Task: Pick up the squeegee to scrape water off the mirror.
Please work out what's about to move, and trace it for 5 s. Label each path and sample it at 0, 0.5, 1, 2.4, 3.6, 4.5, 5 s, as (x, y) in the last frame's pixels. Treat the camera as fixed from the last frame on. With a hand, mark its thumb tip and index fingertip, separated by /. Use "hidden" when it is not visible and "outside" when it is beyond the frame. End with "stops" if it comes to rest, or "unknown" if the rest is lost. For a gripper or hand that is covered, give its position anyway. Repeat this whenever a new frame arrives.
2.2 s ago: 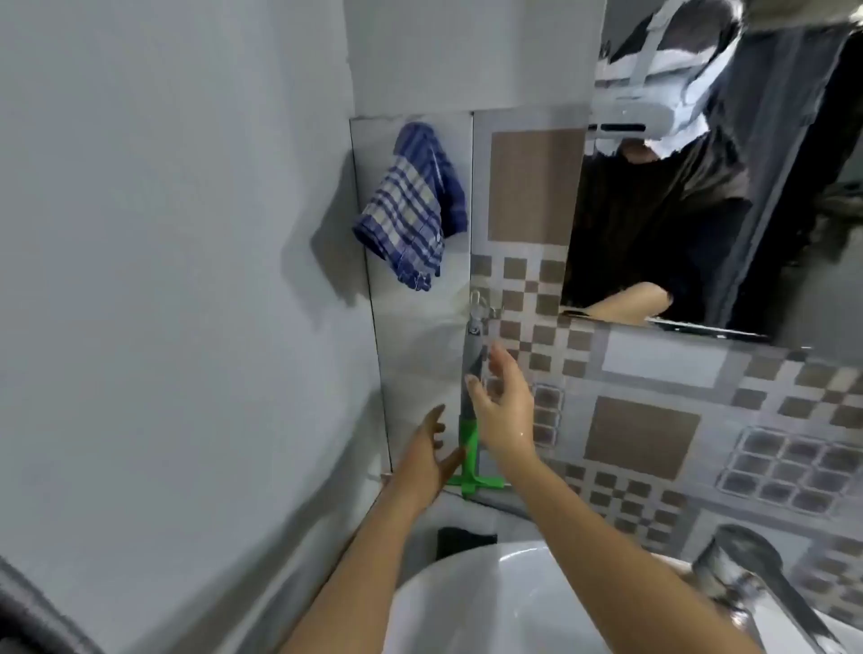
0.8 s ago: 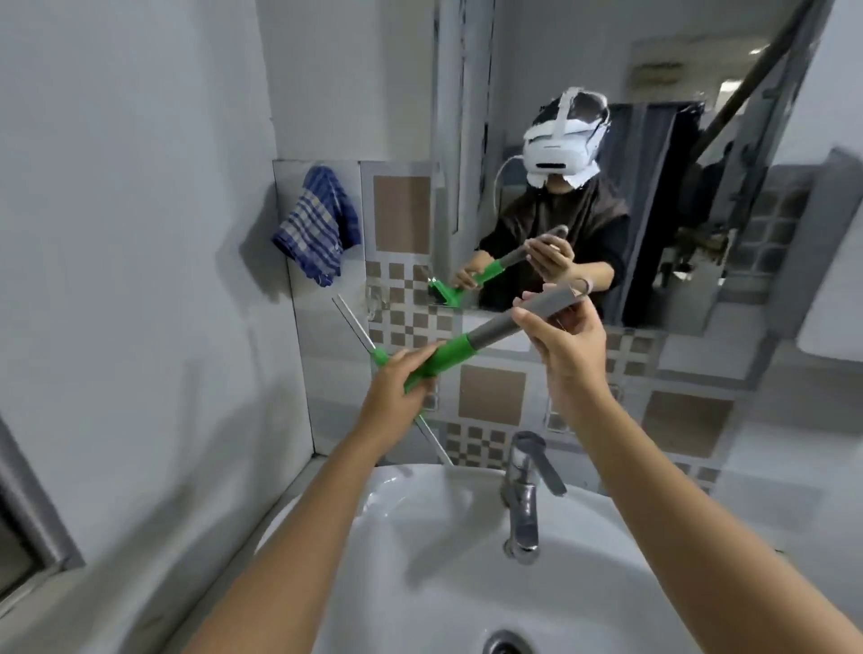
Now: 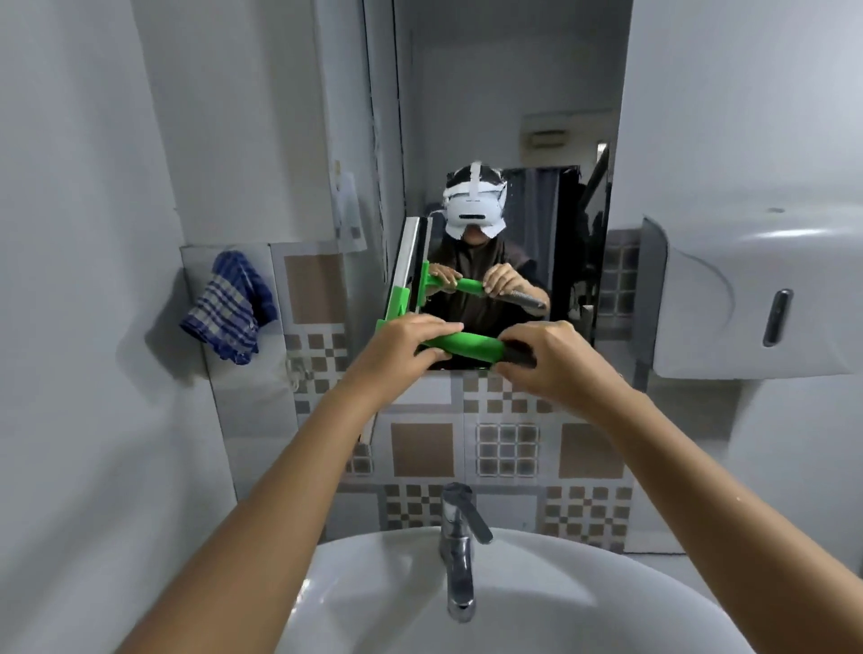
green and grey squeegee: (468, 347) (456, 100) outside (414, 17) (621, 27) (537, 98) (435, 101)
left hand: (443, 351)/(460, 318) (382, 113)/(372, 90) (402, 213)/(360, 167) (394, 229)/(353, 186) (397, 220)/(356, 193) (394, 229)/(356, 191) (389, 245)/(358, 194)
right hand: (496, 366)/(495, 346) (479, 125)/(463, 81) (401, 8)/outside (420, 26)/outside (627, 42)/(627, 29) (527, 105)/(543, 105) (428, 104)/(453, 102)

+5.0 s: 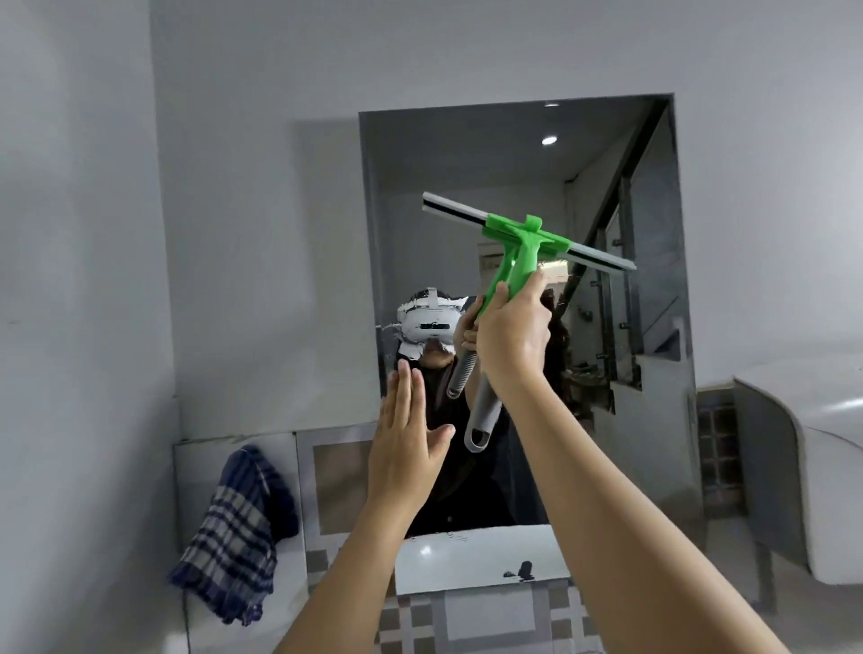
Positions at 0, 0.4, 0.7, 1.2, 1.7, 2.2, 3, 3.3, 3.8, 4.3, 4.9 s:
green and grey squeegee: (520, 281) (478, 281) (480, 291) (505, 298) (590, 305) (635, 351) (488, 388) (479, 400) (520, 408) (596, 392) (620, 414)
left hand: (448, 425)/(412, 369) (447, 425)/(411, 376) (453, 442)/(412, 392) (456, 450)/(412, 399) (462, 444)/(414, 393) (460, 443)/(412, 392) (435, 468)/(412, 416) (446, 493)/(412, 448) (462, 513)/(411, 470) (438, 485)/(412, 443) (405, 350)/(383, 309)
right hand: (510, 282)/(530, 276) (465, 298)/(486, 288) (472, 312)/(495, 289) (512, 318)/(523, 282) (601, 327)/(597, 287) (643, 374)/(646, 344) (470, 399)/(481, 402) (470, 421)/(491, 403) (529, 427)/(538, 391) (619, 423)/(609, 384) (609, 450)/(621, 422)

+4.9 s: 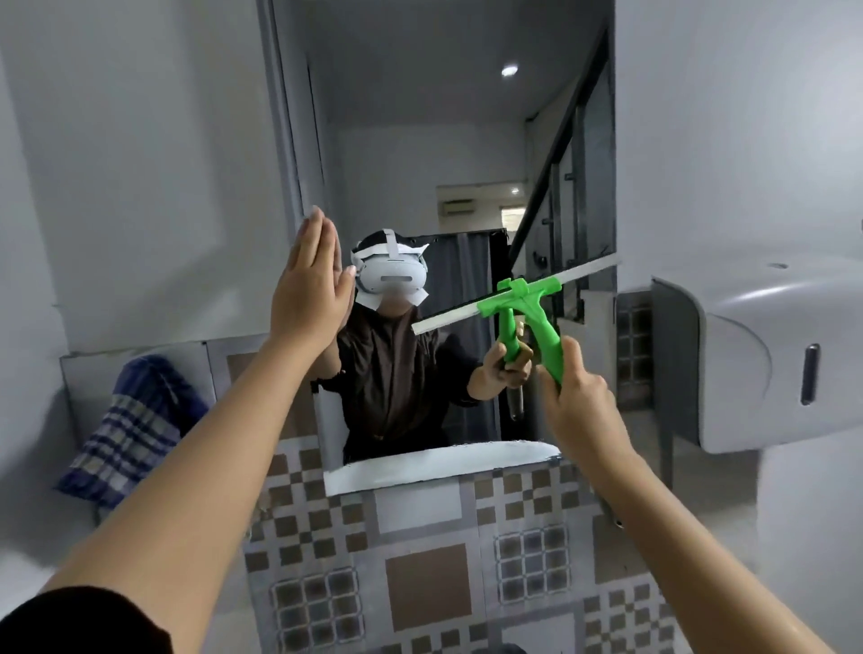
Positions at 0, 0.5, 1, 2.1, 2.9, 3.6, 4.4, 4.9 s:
green and grey squeegee: (546, 340) (456, 430) (424, 442) (541, 488) (407, 543) (404, 604) (375, 544) (229, 572)
left hand: (339, 268)/(317, 223) (360, 287)/(338, 235) (368, 300)/(343, 251) (368, 311)/(340, 266) (363, 359)/(343, 304) (361, 386)/(346, 330) (350, 528)/(361, 465) (251, 586)/(247, 544)
right hand: (532, 374)/(547, 348) (449, 447)/(469, 433) (432, 472)/(457, 437) (535, 509)/(557, 481) (398, 564)/(425, 541) (409, 636)/(427, 604) (402, 540)/(398, 485) (293, 529)/(292, 454)

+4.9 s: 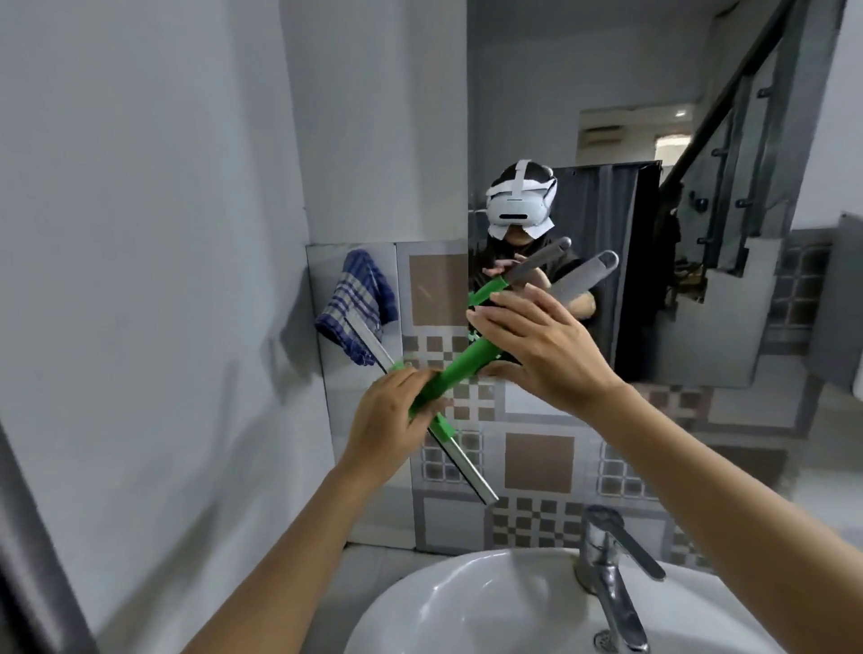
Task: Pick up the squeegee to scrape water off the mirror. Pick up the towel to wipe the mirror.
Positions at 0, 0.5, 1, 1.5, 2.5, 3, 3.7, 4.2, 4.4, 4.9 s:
green and grey squeegee: (465, 364) (397, 429) (392, 479) (400, 498) (414, 491) stops
blue plaid towel: (356, 305) (356, 305) (356, 305) (356, 305) (356, 305) (353, 316) (413, 313) (542, 370) (580, 367) (608, 267)
left hand: (447, 399)/(440, 375) (392, 459)/(387, 441) (395, 513)/(384, 480) (402, 536)/(392, 500) (307, 318)/(302, 303) (344, 261)/(354, 244) (390, 258)/(392, 222) (549, 296)/(532, 292) (592, 284)/(572, 278) (592, 214)/(595, 182)
right hand: (480, 362)/(474, 313) (395, 386)/(452, 341) (383, 458)/(415, 406) (392, 482)/(416, 429) (391, 328)/(394, 309) (352, 273)/(362, 256) (408, 250)/(397, 238) (573, 306)/(562, 293) (622, 322)/(616, 306) (643, 193)/(637, 184)

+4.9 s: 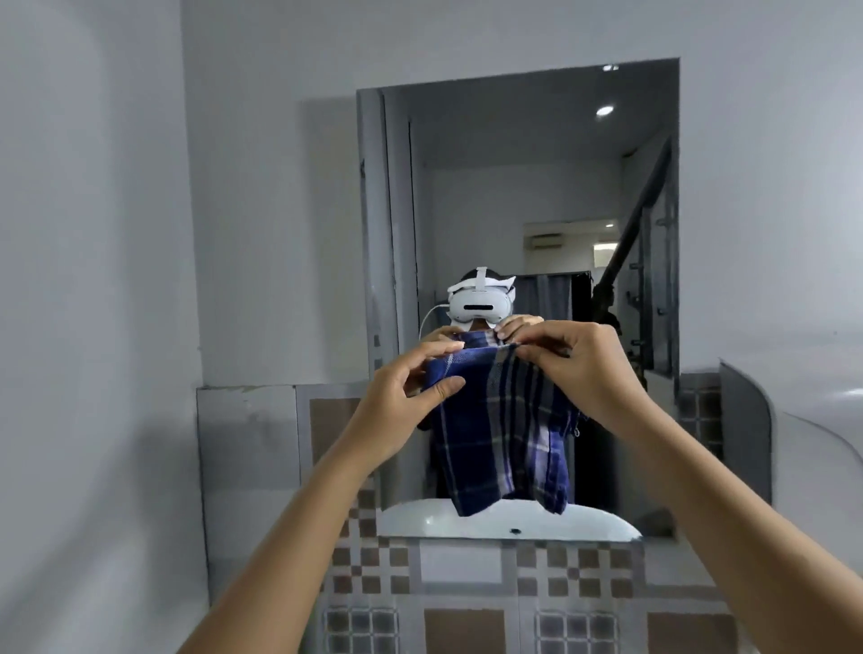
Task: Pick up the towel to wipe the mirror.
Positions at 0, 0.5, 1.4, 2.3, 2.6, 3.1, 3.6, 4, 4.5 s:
blue plaid towel: (502, 425) (494, 272) (434, 148) (558, 188) (411, 226) (638, 272) (422, 287) (619, 268) (484, 355)
left hand: (466, 383)/(468, 350) (471, 201)/(468, 189) (430, 308)/(408, 260) (436, 336)/(405, 289) (440, 359)/(409, 314) (442, 360)/(410, 316) (439, 418)/(415, 368) (421, 332)/(395, 295) (421, 267)/(398, 225)
right hand: (521, 355)/(515, 347) (532, 200)/(529, 183) (383, 156)/(399, 99) (509, 162)/(558, 123) (367, 255)/(359, 209) (589, 251)/(633, 212) (379, 320)/(370, 277) (566, 288)/(572, 236) (429, 347)/(453, 306)

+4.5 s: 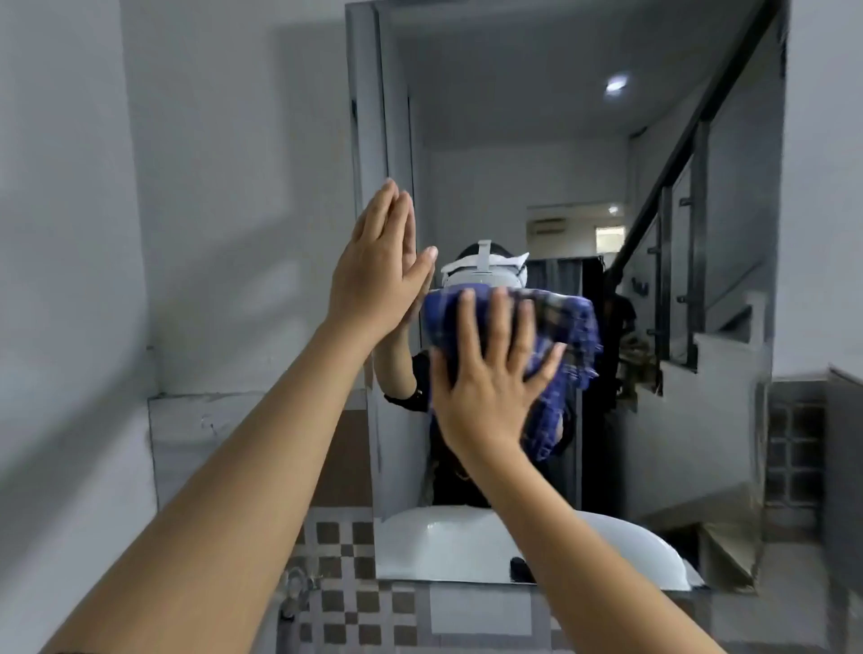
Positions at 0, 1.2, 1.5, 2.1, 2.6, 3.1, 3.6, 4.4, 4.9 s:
blue plaid towel: (512, 357) (569, 477) (690, 561) (417, 555) (339, 581) outside outside (217, 492) (195, 497)
left hand: (431, 242)/(401, 186) (443, 352)/(414, 296) (449, 351)/(416, 299) (361, 510)/(364, 506) (340, 506)/(350, 501) outside/(275, 644) outside (195, 423)/(202, 419) (176, 440)/(195, 422)
right hand: (441, 347)/(473, 293) (531, 511)/(520, 462) (642, 528)/(696, 498) (354, 535)/(400, 496) (379, 586)/(403, 522) outside (218, 637)/(214, 629) (241, 427)/(236, 422) (212, 452)/(221, 419)

